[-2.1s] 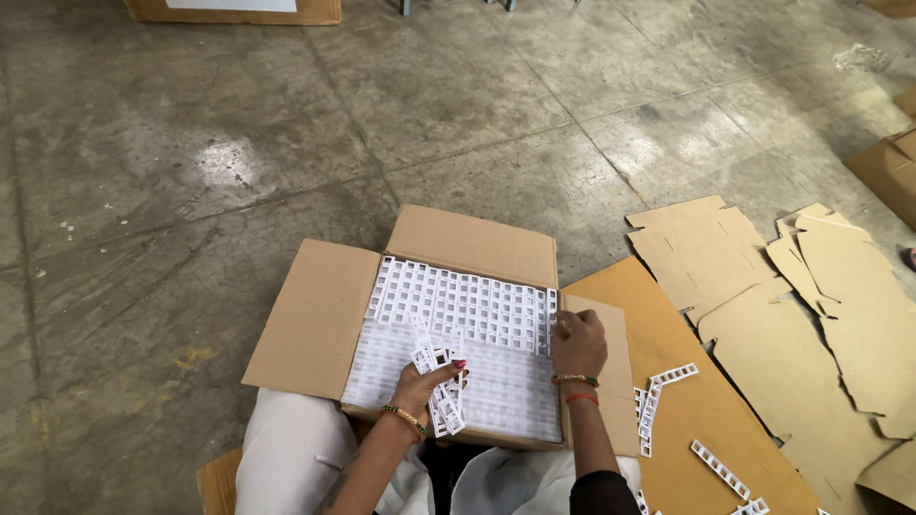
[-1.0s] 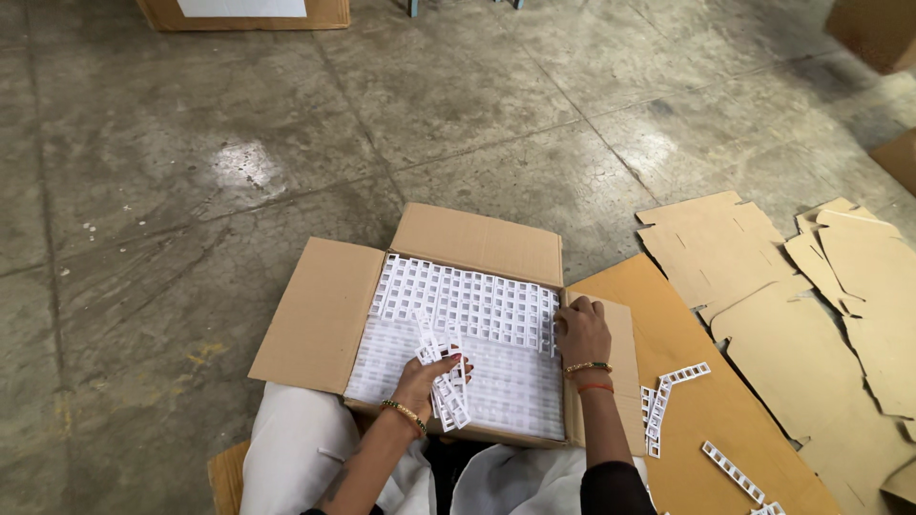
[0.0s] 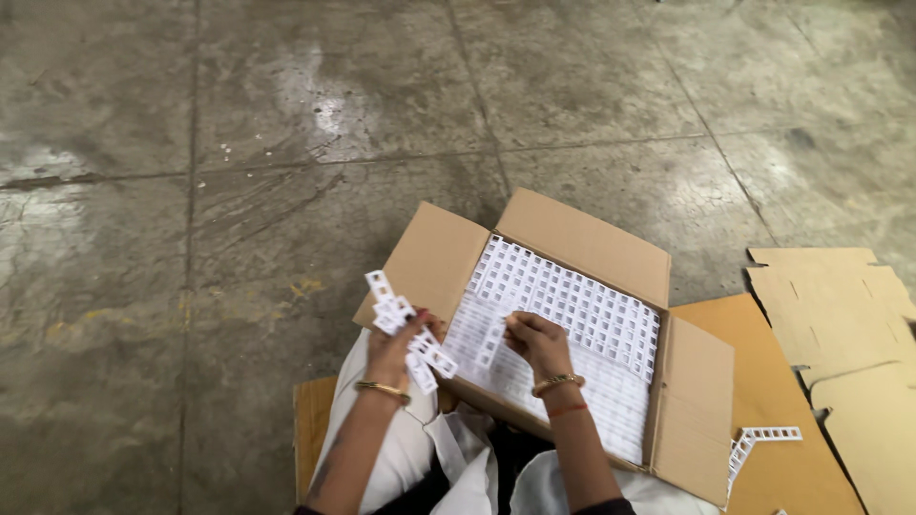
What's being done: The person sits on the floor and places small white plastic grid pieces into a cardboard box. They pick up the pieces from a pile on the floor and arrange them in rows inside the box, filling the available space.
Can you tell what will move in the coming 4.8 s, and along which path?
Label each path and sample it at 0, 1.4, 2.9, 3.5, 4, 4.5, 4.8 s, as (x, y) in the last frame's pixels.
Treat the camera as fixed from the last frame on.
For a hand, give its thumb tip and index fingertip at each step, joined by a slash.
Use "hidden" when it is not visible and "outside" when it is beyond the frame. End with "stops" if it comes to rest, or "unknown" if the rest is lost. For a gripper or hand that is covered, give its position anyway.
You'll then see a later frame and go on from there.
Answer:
first bunch of white plastic grid strips: (408, 333) (456, 347) (451, 335) (424, 335) (415, 330) stops
white plastic grid strip: (491, 343) hidden hidden (454, 327) stops
white plastic grid strip: hidden hidden (475, 352) (490, 365) (480, 346) (474, 343) (472, 342)
left hand: (426, 317)/(421, 314) (476, 347)/(472, 334) (469, 328)/(468, 316) (438, 322)/(442, 314) (425, 313)/(431, 309) (420, 310)/(426, 307) (418, 310)/(425, 307)
right hand: (512, 320)/(510, 318) (478, 356)/(482, 349) (497, 336)/(500, 332) (500, 343)/(499, 343) (489, 331)/(489, 330) (468, 345)/(469, 336) (469, 346)/(469, 342)

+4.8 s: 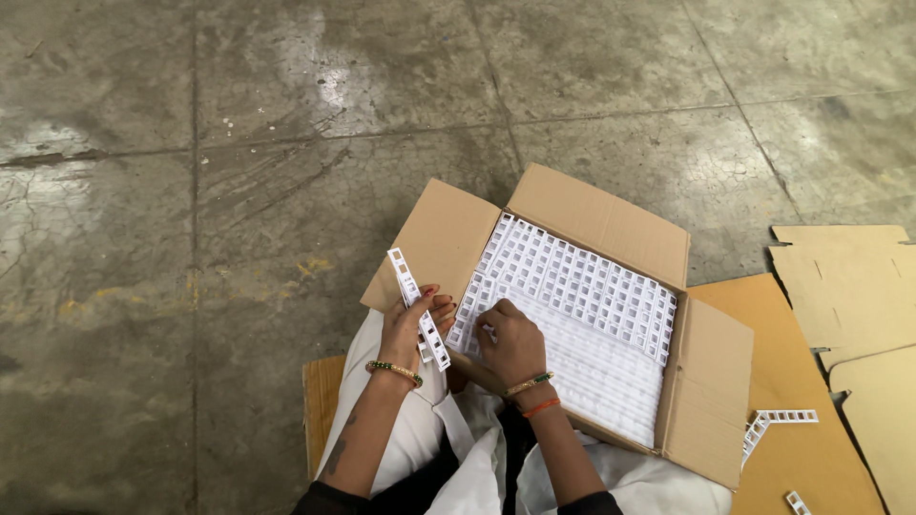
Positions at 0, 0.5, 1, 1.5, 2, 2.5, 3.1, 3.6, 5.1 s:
first bunch of white plastic grid strips: (419, 309) (419, 309) (421, 309) (435, 313) (439, 312) (482, 314) (516, 333) (502, 335) (434, 302)
white plastic grid strip: hidden hidden hidden hidden hidden hidden (526, 367) (530, 360) (502, 334)
left hand: (428, 292)/(435, 289) (428, 293)/(435, 289) (428, 292)/(435, 289) (443, 297)/(451, 293) (444, 297)/(455, 292) (495, 308)/(504, 300) (535, 323)/(541, 323) (523, 325)/(524, 319) (450, 287)/(449, 285)
right hand: (480, 330)/(480, 326) (469, 337)/(479, 335) (492, 327)/(491, 324) (480, 350)/(494, 340) (482, 346)/(490, 343) (519, 336)/(523, 321) (530, 348)/(538, 333) (537, 342)/(548, 332) (515, 318)/(516, 317)

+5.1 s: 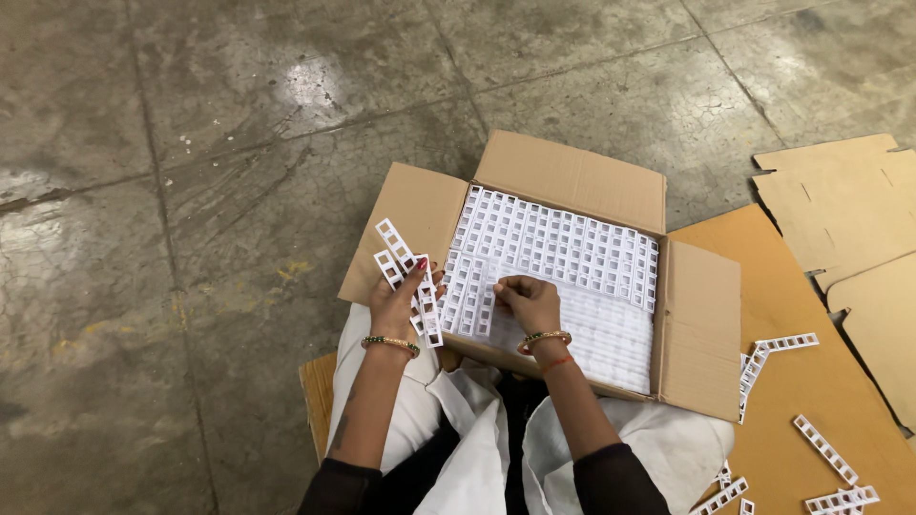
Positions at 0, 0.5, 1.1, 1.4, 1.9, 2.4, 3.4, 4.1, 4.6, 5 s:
first bunch of white plastic grid strips: (409, 282) (435, 288) (449, 283) (462, 279) (448, 278) (441, 286) (450, 305) hidden hidden hidden
white plastic grid strip: hidden hidden hidden (484, 329) (503, 323) (491, 309) (500, 302) hidden hidden hidden
white plastic grid strip: hidden hidden hidden hidden hidden hidden hidden (473, 314) (523, 329) (516, 336)
left hand: (423, 265)/(423, 263) (447, 274)/(448, 268) (465, 270)/(459, 263) (486, 281)/(481, 272) (453, 272)/(461, 271) (445, 275)/(456, 275) (467, 286)/(474, 279) (464, 272)/(488, 280) (511, 294)/(520, 290) (512, 301)/(520, 296)
right hand: (497, 287)/(498, 286) (494, 286)/(497, 286) (488, 306)/(488, 299) (494, 326)/(486, 316) (508, 313)/(507, 309) (500, 305)/(496, 304) (525, 310)/(524, 309) (510, 305)/(508, 299) (534, 313)/(534, 302) (529, 330)/(524, 321)

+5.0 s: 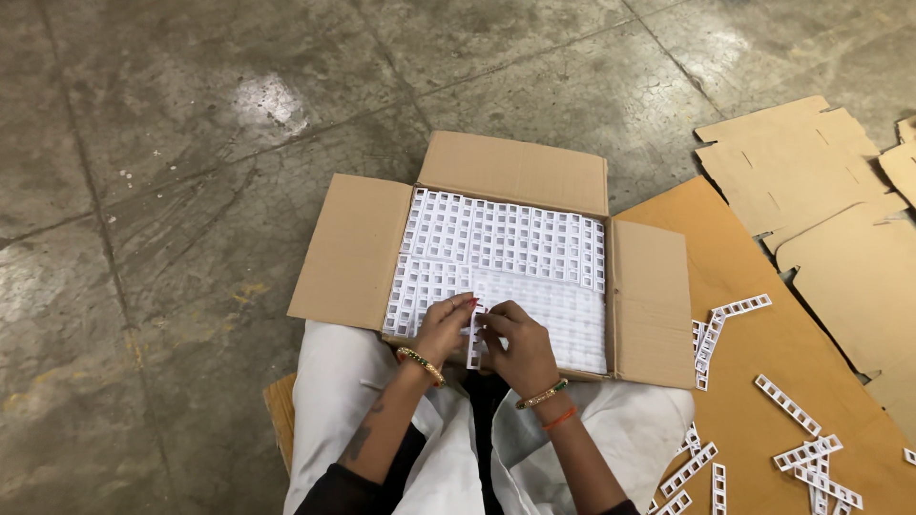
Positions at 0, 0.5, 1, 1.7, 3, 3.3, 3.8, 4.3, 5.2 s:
second bunch of white plastic grid strips: hidden hidden outside outside (594, 335) (519, 318) (458, 332) (400, 309) (391, 307)
white plastic grid strip: (475, 338) (481, 312) (480, 307) (478, 300) (478, 300) (478, 300) hidden hidden hidden
white plastic grid strip: hidden hidden hidden hidden hidden (546, 332) (536, 320) (501, 313) (479, 318)
left hand: (472, 303)/(481, 298) (424, 285)/(430, 277) (460, 307)/(459, 287) (444, 316)/(444, 289) (585, 363)/(584, 361) (530, 326)/(531, 317) (490, 307)/(492, 307) (432, 295)/(432, 295) (421, 294)/(418, 292)
right hand: (487, 330)/(481, 321) (488, 311)/(486, 308) (527, 307)/(534, 293) outside (616, 320)/(584, 311) (553, 319)/(542, 311) (550, 317)/(547, 302) (498, 317)/(507, 290) (478, 316)/(477, 313)

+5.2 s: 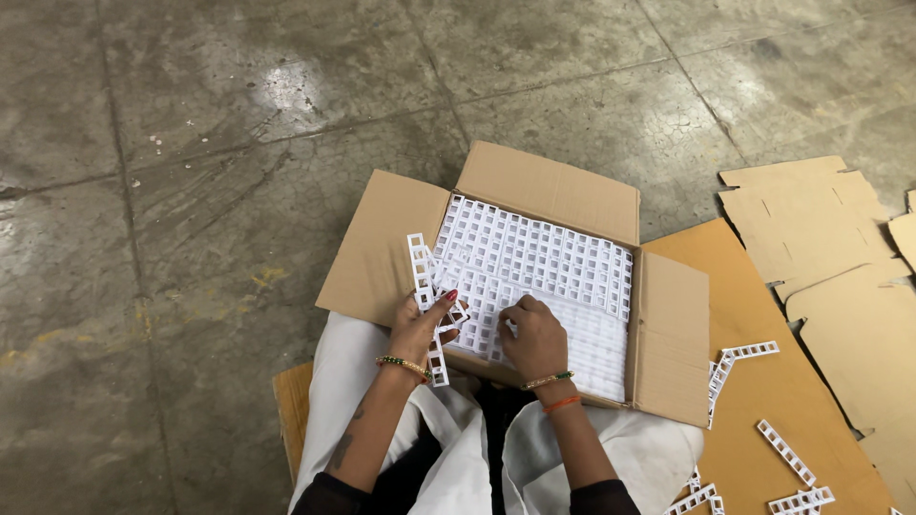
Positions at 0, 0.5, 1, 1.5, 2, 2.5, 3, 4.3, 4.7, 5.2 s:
second bunch of white plastic grid strips: (432, 308) (429, 307) (429, 307) (431, 310) (466, 330) (480, 342) (433, 309) (507, 328) (467, 322) (473, 348)
white plastic grid strip: (505, 326) (502, 327) (524, 326) (515, 327) hidden hidden hidden hidden hidden hidden
white plastic grid strip: hidden hidden hidden hidden hidden (521, 325) (543, 331) hidden (528, 321) (528, 321)
left hand: (452, 296)/(447, 293) (451, 297)/(443, 290) (449, 297)/(444, 290) (451, 301)/(447, 295) (483, 321)/(481, 312) (497, 314)/(499, 321) (443, 280)/(446, 286) (523, 335)/(521, 337) (478, 289)/(490, 302) (500, 311)/(511, 321)
right hand: (505, 324)/(504, 321) (500, 324)/(502, 324) (527, 333)/(523, 327) (517, 326)/(517, 326) (513, 326)/(513, 322) (530, 320)/(532, 325) (545, 342)/(546, 343) (544, 338)/(542, 329) (546, 329)/(548, 321) (538, 325)/(541, 323)

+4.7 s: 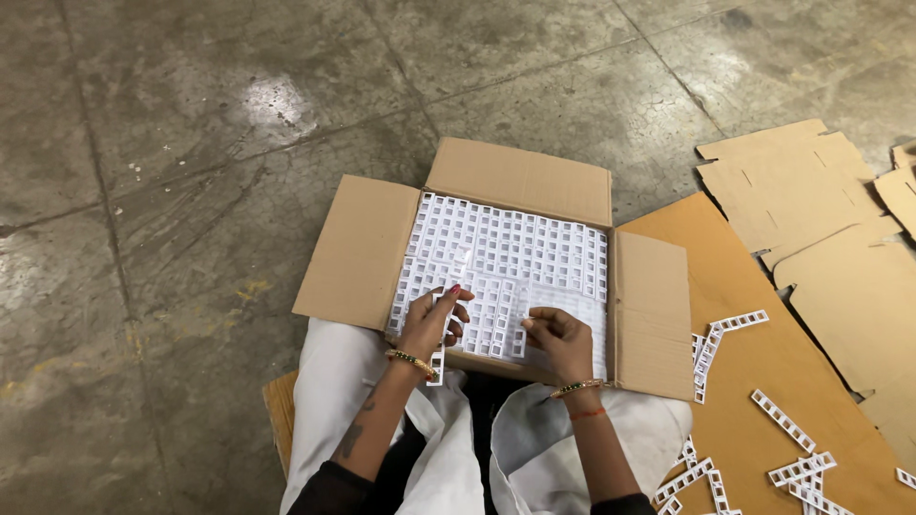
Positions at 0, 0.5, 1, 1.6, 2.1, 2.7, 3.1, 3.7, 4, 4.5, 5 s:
second bunch of white plastic grid strips: (447, 322) (455, 348) (466, 364) hidden hidden hidden hidden hidden hidden hidden hidden
white plastic grid strip: hidden hidden (529, 305) (523, 344) (528, 323) (531, 316) stops
white plastic grid strip: hidden hidden hidden (465, 338) (451, 335) (501, 328) (568, 331) (567, 325) (558, 322) (552, 319) (547, 306)
left hand: (455, 289)/(469, 301) (479, 308)/(491, 318) (496, 315)/(506, 328) (500, 306)/(497, 293) (447, 277)/(467, 280) (508, 277)/(529, 284) (458, 273)/(467, 274) (414, 268)/(419, 266) (423, 270)/(428, 269) (426, 273)/(429, 271) (433, 274)/(433, 270)
right hand: (529, 323)/(530, 315) (517, 319)/(521, 317) (547, 308)/(551, 308) (526, 329)/(528, 318) (538, 320)/(542, 311) (507, 314)/(505, 305) (573, 314)/(572, 308) (566, 306)/(566, 301) (561, 308)/(561, 304) (558, 306)/(559, 302) (602, 323)/(609, 320)

